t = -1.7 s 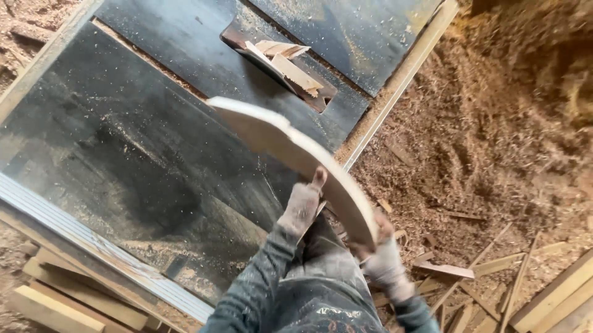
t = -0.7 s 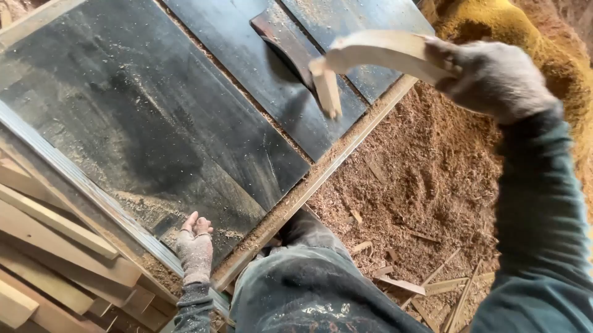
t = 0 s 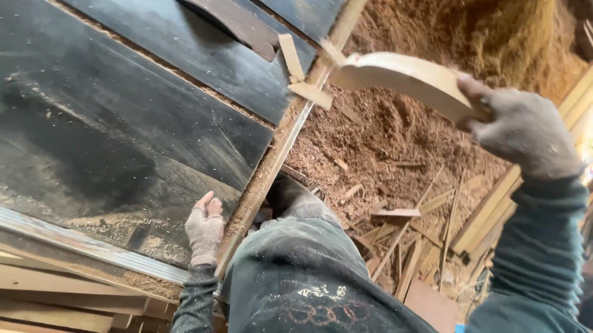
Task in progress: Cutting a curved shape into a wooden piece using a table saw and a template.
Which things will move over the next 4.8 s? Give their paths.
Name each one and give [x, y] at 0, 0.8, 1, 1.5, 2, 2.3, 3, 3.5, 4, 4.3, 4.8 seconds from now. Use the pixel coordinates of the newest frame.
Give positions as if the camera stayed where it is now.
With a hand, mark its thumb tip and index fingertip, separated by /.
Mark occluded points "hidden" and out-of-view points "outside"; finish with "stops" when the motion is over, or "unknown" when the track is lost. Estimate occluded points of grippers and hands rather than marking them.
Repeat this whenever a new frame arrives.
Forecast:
curved wooden piece: [408, 76] [413, 139] [326, 129] [204, 88] [193, 53] [184, 22] [191, 15] [194, 16] [192, 14] [196, 17] [202, 21]
long flat wood scrap: [310, 94] [328, 152] [328, 152] hidden hidden hidden hidden hidden hidden hidden hidden
small wood scrap: [291, 57] [352, 142] hidden hidden hidden hidden hidden hidden hidden hidden hidden
left hand: [217, 201]/[212, 193] [244, 206]/[243, 201] [241, 202]/[242, 202] [162, 131]/[169, 139] [152, 40]/[156, 52] [138, 3]/[141, 18] outside/[142, 1] outside/[156, 10] outside/[153, 7] outside/[160, 10] [171, 0]/[166, 12]
right hand: [463, 122]/[459, 73] [468, 205]/[474, 159] [392, 199]/[404, 163] [252, 167]/[273, 131] [236, 129]/[263, 106] [224, 98]/[250, 85] [231, 85]/[250, 76] [229, 85]/[253, 75] [228, 92]/[249, 82] [231, 95]/[253, 85] [234, 97]/[256, 87]

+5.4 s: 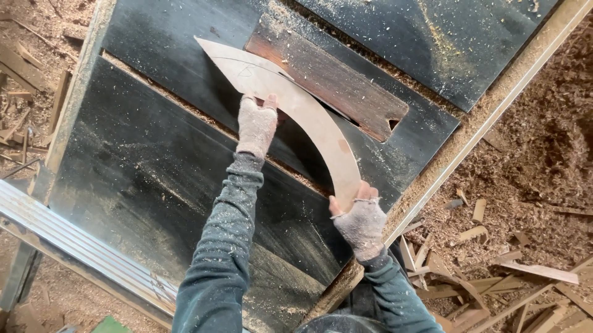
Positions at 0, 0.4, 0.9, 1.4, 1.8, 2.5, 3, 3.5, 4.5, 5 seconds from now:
curved wooden piece: [303, 108] [294, 102] [294, 102] [301, 109] [304, 110] [288, 101] [289, 101] [293, 102] [300, 112] [305, 113]
left hand: [272, 92]/[264, 98] [259, 85]/[252, 91] [259, 83]/[255, 91] [269, 93]/[263, 100] [271, 93]/[262, 98] [256, 80]/[251, 89] [256, 81]/[249, 87] [263, 84]/[255, 91] [266, 88]/[261, 96] [272, 94]/[267, 102]
right hand: [331, 198]/[359, 183] [320, 194]/[346, 179] [317, 194]/[342, 181] [324, 203]/[352, 190] [325, 202]/[352, 188] [310, 192]/[338, 179] [310, 192]/[338, 180] [312, 196]/[340, 185] [315, 202]/[343, 190] [319, 207]/[349, 194]

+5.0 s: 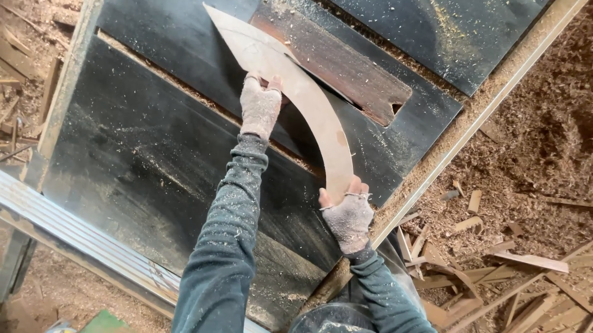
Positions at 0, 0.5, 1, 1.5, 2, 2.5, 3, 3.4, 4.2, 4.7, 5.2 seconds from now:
curved wooden piece: [308, 96] [312, 101] [307, 98] [317, 104] [328, 114] [336, 120] [344, 127] [348, 130] [366, 141] [338, 117] [303, 92]
left hand: [274, 76]/[269, 85] [279, 80]/[275, 87] [261, 67]/[257, 78] [273, 76]/[270, 89] [286, 86]/[283, 98] [298, 93]/[294, 104] [306, 101]/[302, 111] [313, 105]/[307, 115] [334, 120]/[328, 129] [287, 92]/[284, 101] [244, 62]/[244, 73]
right hand: [321, 192]/[351, 179] [326, 196]/[355, 181] [324, 194]/[354, 178] [332, 204]/[361, 190] [340, 212]/[371, 199] [346, 218]/[379, 205] [351, 223]/[386, 212] [357, 228]/[390, 216] [370, 241]/[404, 230] [353, 216]/[391, 197] [331, 189]/[361, 166]

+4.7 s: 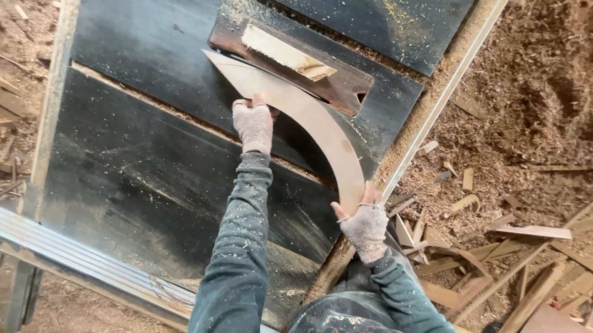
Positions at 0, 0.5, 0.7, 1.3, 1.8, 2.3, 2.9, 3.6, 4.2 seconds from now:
curved wooden piece: [306, 111] [269, 92] [265, 89] [258, 85] [250, 83] [249, 81] [255, 116] [273, 196] [282, 195]
left hand: [253, 94]/[253, 102] [208, 70]/[212, 81] [202, 69]/[206, 80] [193, 66]/[195, 77] [181, 65]/[182, 76] [179, 68]/[177, 79] [191, 114]/[196, 121] [246, 227]/[251, 219] [258, 225]/[256, 211]
right hand: [335, 203]/[368, 180] [310, 181]/[335, 155] [308, 178]/[332, 152] [301, 171]/[326, 149] [295, 165]/[321, 146] [297, 162]/[319, 144] [313, 185]/[335, 162] [374, 219]/[397, 194] [383, 225]/[410, 200]

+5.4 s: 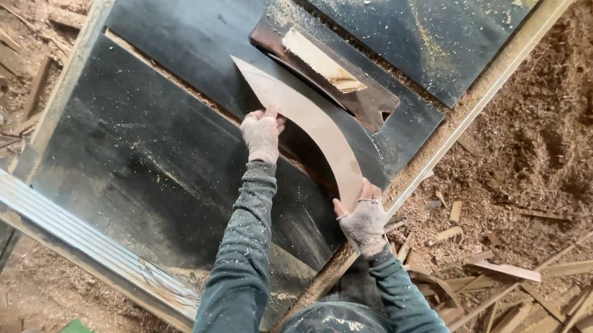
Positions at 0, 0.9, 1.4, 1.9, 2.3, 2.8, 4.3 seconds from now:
curved wooden piece: [313, 120] [299, 98] [293, 95] [294, 96] [305, 104] [311, 108] [309, 109]
left hand: [274, 103]/[271, 111] [261, 73]/[263, 85] [255, 69]/[257, 81] [256, 69]/[259, 81] [268, 77]/[270, 90] [275, 83]/[276, 95] [275, 83]/[275, 94]
right hand: [334, 203]/[365, 179] [316, 182]/[343, 158] [308, 179]/[334, 157] [306, 181]/[333, 159] [314, 189]/[343, 169] [319, 194]/[349, 174] [315, 194]/[344, 175]

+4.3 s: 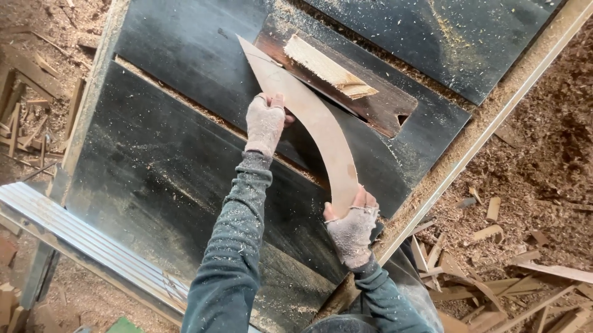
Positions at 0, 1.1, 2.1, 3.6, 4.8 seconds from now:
curved wooden piece: [317, 117] [335, 133] [326, 128] [339, 139] [318, 124]
left hand: [278, 94]/[280, 105] [301, 108]/[296, 123] [289, 103]/[290, 114] [307, 116]/[305, 127] [281, 101]/[283, 112]
right hand: [328, 206]/[359, 184] [344, 218]/[378, 203] [331, 216]/[364, 195] [344, 224]/[376, 208] [321, 214]/[354, 195]

